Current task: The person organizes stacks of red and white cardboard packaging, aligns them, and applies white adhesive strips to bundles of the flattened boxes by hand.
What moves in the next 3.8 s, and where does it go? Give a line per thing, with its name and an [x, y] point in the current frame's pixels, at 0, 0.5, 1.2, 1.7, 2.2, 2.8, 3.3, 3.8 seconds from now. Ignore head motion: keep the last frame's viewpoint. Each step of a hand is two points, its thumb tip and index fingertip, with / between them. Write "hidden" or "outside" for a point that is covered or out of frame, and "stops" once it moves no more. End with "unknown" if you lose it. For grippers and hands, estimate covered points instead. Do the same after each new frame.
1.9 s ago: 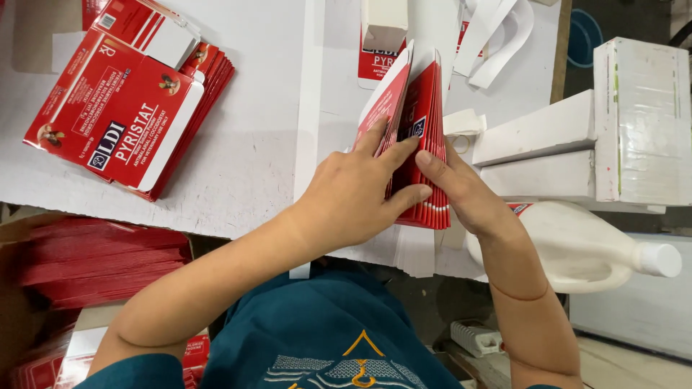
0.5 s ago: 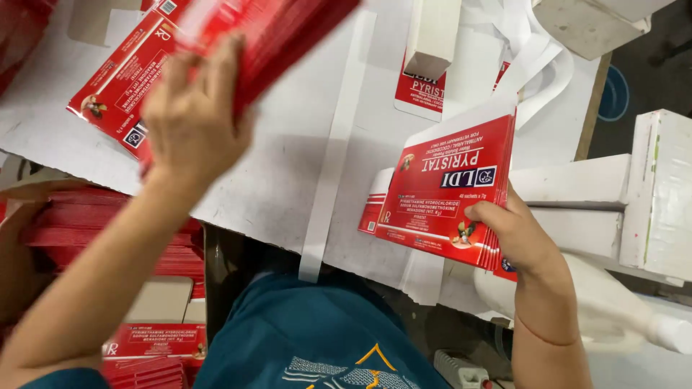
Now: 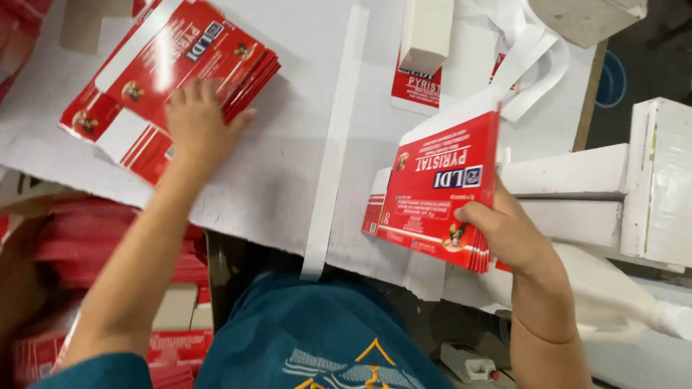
batch of flattened red cartons: [184, 81] [161, 61] stops
bunch of flattened red Pyristat cartons: [438, 189] [444, 183] [457, 176] [452, 171] [408, 186] [421, 168] [431, 148] [439, 133]
left hand: [256, 123]/[222, 95] [462, 209]/[425, 166] [452, 215]/[473, 154] [441, 218]/[449, 146] [409, 268]/[392, 178] [42, 330]/outside outside outside
right hand: [464, 208]/[458, 162] [460, 178]/[445, 150] [467, 177]/[447, 149] [480, 181]/[449, 147] [434, 191]/[439, 134] [465, 166]/[469, 140] unknown

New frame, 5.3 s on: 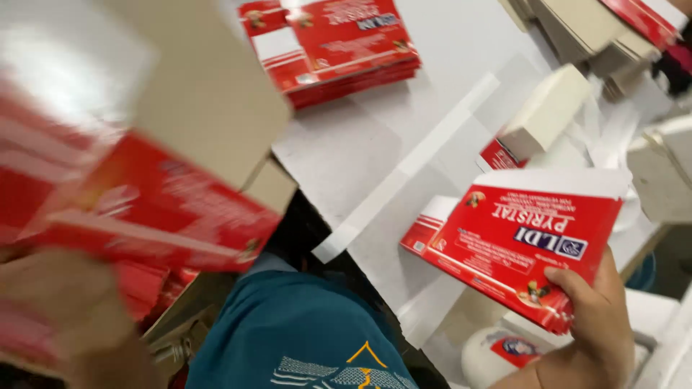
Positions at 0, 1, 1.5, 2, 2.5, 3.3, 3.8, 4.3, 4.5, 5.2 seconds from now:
bunch of flattened red Pyristat cartons: [519, 240] [595, 249] [600, 253] [609, 252] [603, 252] [592, 240] [581, 251] [551, 269] [548, 272] [514, 244]
batch of flattened red cartons: hidden hidden hidden hidden hidden hidden [597, 205] [541, 218] [533, 210] [509, 150]
right hand: [555, 272]/[567, 241] [552, 249]/[536, 224] [545, 254]/[527, 227] [545, 250]/[527, 225] [544, 248]/[526, 223] [536, 241]/[514, 226] [536, 253]/[586, 209] [534, 244]/[518, 231] [540, 241]/[526, 223] [545, 274]/[551, 249]

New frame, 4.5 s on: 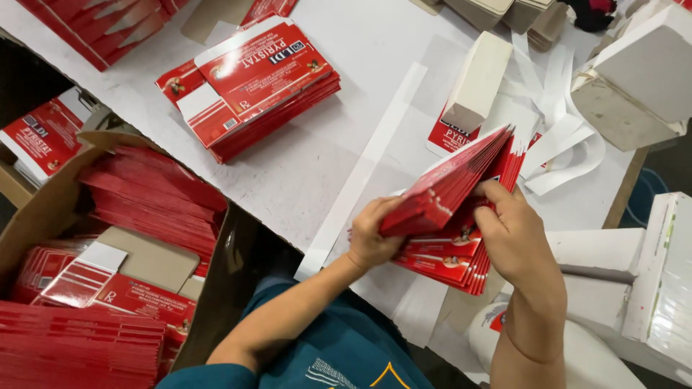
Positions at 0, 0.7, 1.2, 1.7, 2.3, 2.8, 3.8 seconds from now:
bunch of flattened red Pyristat cartons: [465, 243] [465, 218] [442, 209] [415, 198] [415, 198] [400, 200] [422, 217]
batch of flattened red cartons: [443, 186] [366, 143] [420, 220] [332, 161] [258, 104] [234, 88] [234, 88]
left hand: [402, 228]/[401, 197] [295, 188]/[287, 152] [372, 215]/[391, 219] [302, 150]/[299, 135] [256, 126]/[247, 98] [337, 182]/[322, 147] [436, 204]/[411, 185]
right hand: [483, 209]/[470, 195] [520, 236]/[519, 210] [466, 217]/[442, 188] [374, 211]/[378, 191] [283, 149]/[278, 156] [441, 231]/[457, 220] [473, 227]/[457, 188]

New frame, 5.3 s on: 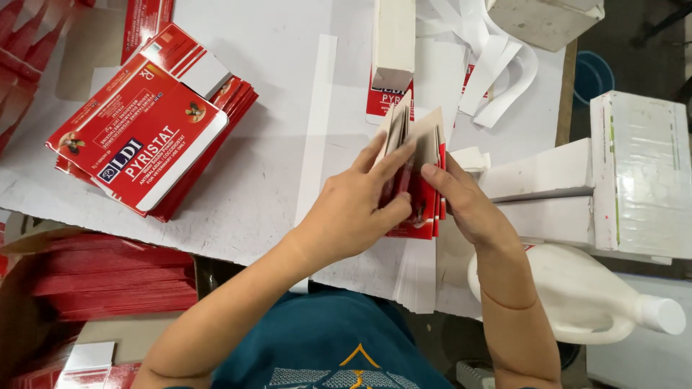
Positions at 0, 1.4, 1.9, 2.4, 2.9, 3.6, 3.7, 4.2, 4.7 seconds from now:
bunch of flattened red Pyristat cartons: [413, 173] hidden hidden hidden [370, 197] [308, 230] [308, 229] [344, 216] [364, 239]
handful of flattened red cartons: hidden outside outside outside outside outside outside [260, 163] [388, 181]
left hand: [407, 200]/[411, 153] outside outside outside outside outside outside [202, 188]/[193, 167] [361, 250]/[369, 201]

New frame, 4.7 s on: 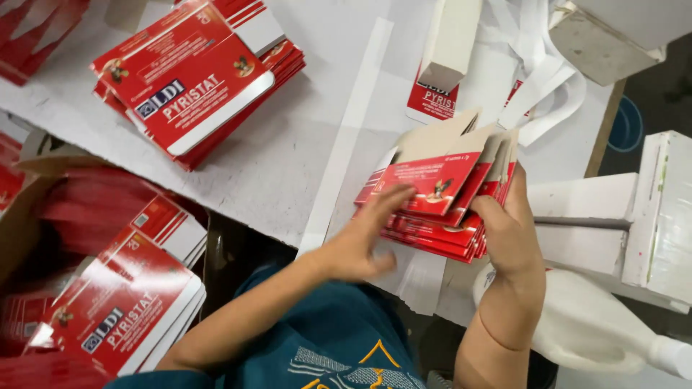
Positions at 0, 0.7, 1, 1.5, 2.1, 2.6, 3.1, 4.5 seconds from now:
thick stack of flattened red cartons: [200, 92] [200, 92] [200, 92] [200, 92] [200, 92] [200, 92] [204, 69] [347, 218]
bunch of flattened red Pyristat cartons: [443, 205] [399, 180] [393, 206] [261, 104] [207, 50] [215, 56] hidden hidden
left hand: [390, 238]/[408, 191] [362, 204]/[348, 138] [363, 215]/[347, 166] [232, 129]/[216, 117] [142, 111]/[129, 111] [150, 85]/[155, 100] [187, 152]/[153, 123] [265, 157]/[288, 166]
right hand: [477, 196]/[491, 145] [422, 217]/[436, 196] [415, 219]/[427, 205] [348, 136]/[343, 128] [273, 13]/[281, 2] [265, 26]/[266, 30] [312, 92]/[302, 74] [467, 216]/[418, 207]

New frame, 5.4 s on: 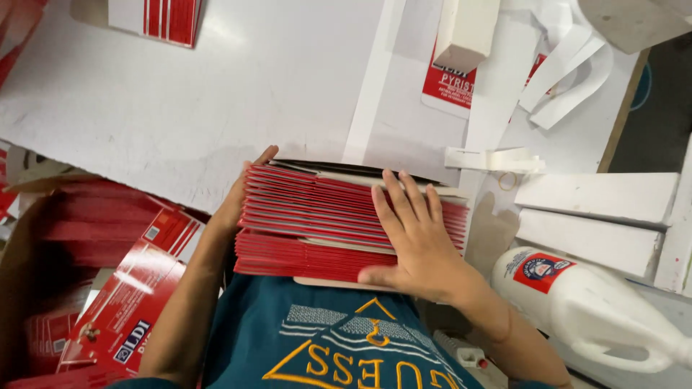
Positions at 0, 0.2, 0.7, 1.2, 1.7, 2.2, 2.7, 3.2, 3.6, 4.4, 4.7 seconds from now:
thick stack of flattened red cartons: [348, 227] [351, 237] [367, 224] [389, 223] [390, 257] [390, 218] [378, 210] [371, 213] [378, 226] [393, 232] [396, 215]
left hand: [248, 167]/[275, 154] [237, 182]/[275, 165] [184, 184]/[231, 160] [263, 189]/[305, 155] [307, 162]/[332, 130] [333, 236]/[312, 110] [304, 216]/[307, 111] [257, 184]/[304, 123] [279, 193]/[304, 160] [319, 132]/[346, 152] [318, 132]/[345, 153]
right hand: [354, 283]/[374, 193] [353, 304]/[363, 209] [381, 244]/[382, 191] [438, 248]/[466, 198] [439, 232]/[451, 187] [452, 251]/[449, 213] [465, 256]/[452, 219] [487, 243]/[461, 206] [497, 197]/[463, 164] [386, 140]/[364, 105] [368, 134]/[341, 131]

